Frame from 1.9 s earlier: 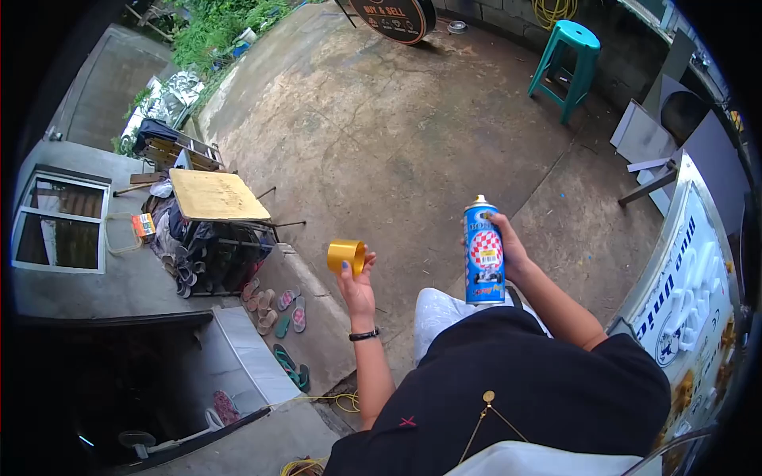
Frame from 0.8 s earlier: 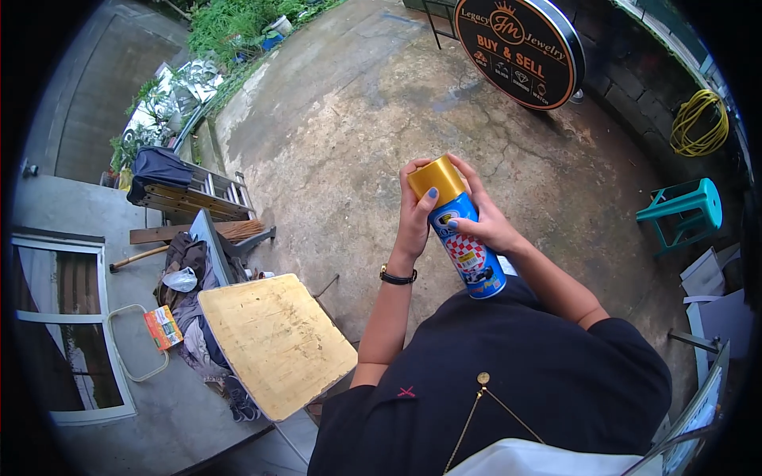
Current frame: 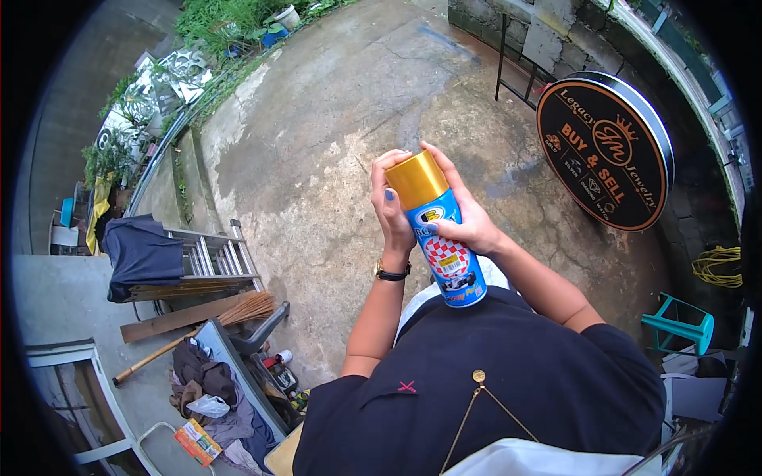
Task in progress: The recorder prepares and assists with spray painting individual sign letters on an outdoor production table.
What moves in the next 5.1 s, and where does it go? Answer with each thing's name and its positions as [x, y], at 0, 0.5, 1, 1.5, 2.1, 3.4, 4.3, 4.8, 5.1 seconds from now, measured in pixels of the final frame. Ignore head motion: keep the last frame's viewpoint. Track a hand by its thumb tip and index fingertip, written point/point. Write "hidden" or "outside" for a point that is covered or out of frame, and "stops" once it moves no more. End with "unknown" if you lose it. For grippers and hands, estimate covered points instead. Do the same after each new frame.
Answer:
blue spray paint can: [445, 249] [354, 16] outside outside outside outside outside outside outside
gold spray can cap: [416, 180] outside outside outside outside outside outside outside outside
left hand: [390, 189]/[405, 161] outside outside outside outside outside outside outside outside
right hand: [437, 223]/[436, 149] [349, 1]/outside outside outside outside outside outside outside outside

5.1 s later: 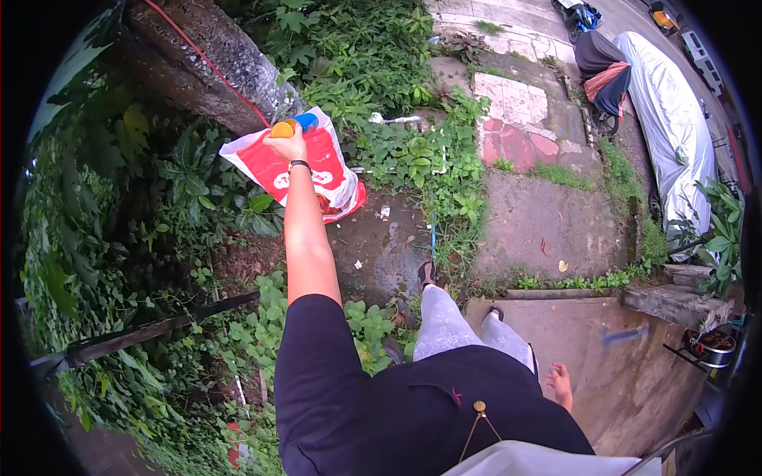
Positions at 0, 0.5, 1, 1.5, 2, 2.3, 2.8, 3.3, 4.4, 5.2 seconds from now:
left hand: [298, 124]/[272, 133] [373, 176]/[363, 161] [618, 345]/[619, 355] [614, 367]/[612, 365] [638, 381]/[638, 375] [648, 442]/[648, 441] [642, 405]/[642, 403] [662, 416]/[663, 413] [688, 403]/[687, 403] [706, 399]/[705, 397]
right hand: [552, 370]/[553, 366] [538, 398]/[542, 395] [535, 427]/[536, 425] [546, 441]/[542, 439] [550, 469]/[546, 467] [546, 464]/[543, 462] outside [621, 475]/[618, 474] [670, 447]/[669, 447] [670, 445]/[668, 446]

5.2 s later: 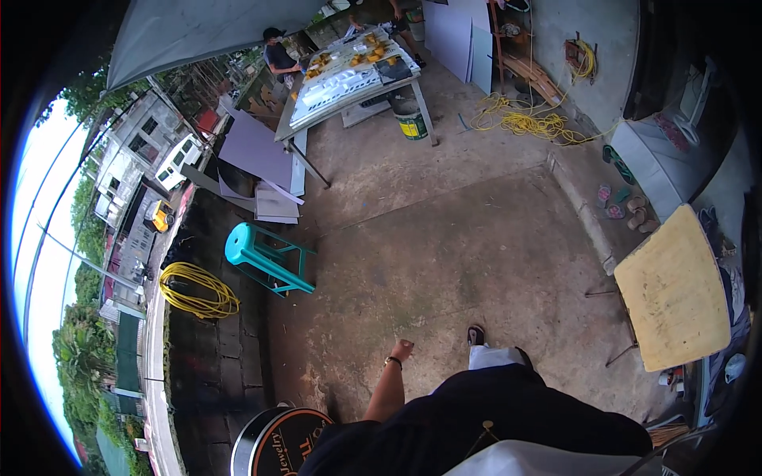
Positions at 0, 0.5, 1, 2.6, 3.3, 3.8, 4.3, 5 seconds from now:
left hand: [414, 345]/[413, 346] [378, 314]/[376, 319] [414, 145]/[413, 146] [407, 49]/[406, 48] [398, 53]/[396, 53] [392, 56]/[390, 57] stops
right hand: [575, 406]/[576, 408] [500, 182]/[501, 182] [548, 213]/[548, 215] [505, 74]/[507, 78] [435, 37]/[435, 39] [458, 44]/[462, 47] [431, 42]/[431, 44] [441, 44]/[445, 46]

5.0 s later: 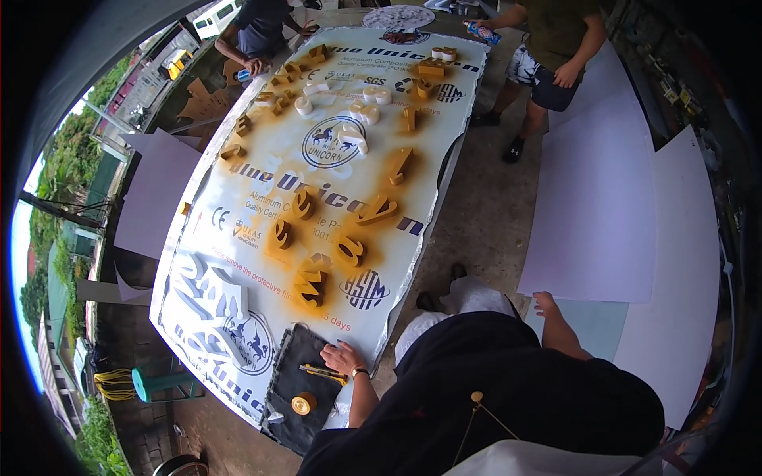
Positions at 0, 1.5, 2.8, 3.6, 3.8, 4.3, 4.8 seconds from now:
right hand: [532, 294]/[535, 295] [523, 287]/[524, 285] [535, 296]/[541, 291] [520, 282]/[520, 278] [522, 289]/[523, 287] [516, 290]/[517, 288] [515, 297]/[515, 296]

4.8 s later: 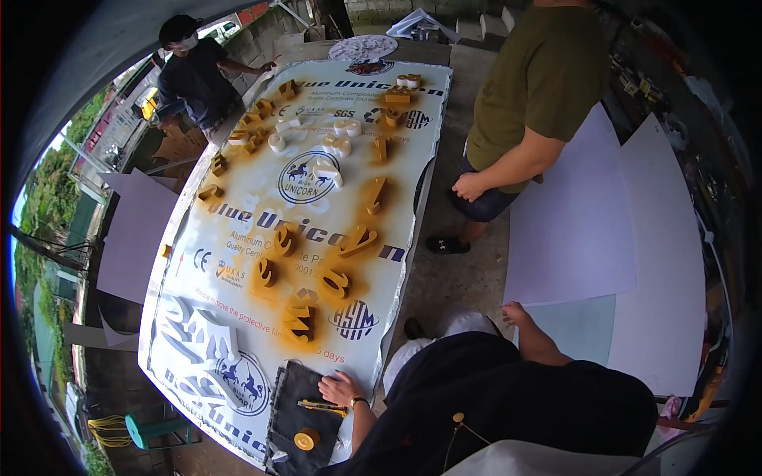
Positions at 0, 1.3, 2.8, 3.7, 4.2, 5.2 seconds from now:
right hand: [502, 309]/[502, 308] [503, 300]/[504, 299] [505, 296]/[503, 299] [508, 291]/[506, 295] [514, 287]/[510, 291] [516, 288]/[511, 290]

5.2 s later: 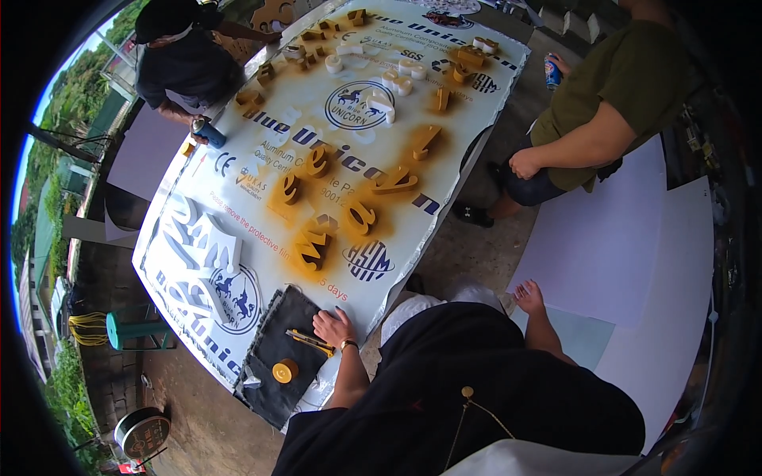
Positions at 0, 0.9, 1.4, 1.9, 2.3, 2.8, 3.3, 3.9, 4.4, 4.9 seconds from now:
right hand: [531, 280]/[525, 280] [530, 275]/[525, 277] [530, 274]/[524, 276] [532, 267]/[527, 270] [530, 242]/[504, 241] unknown

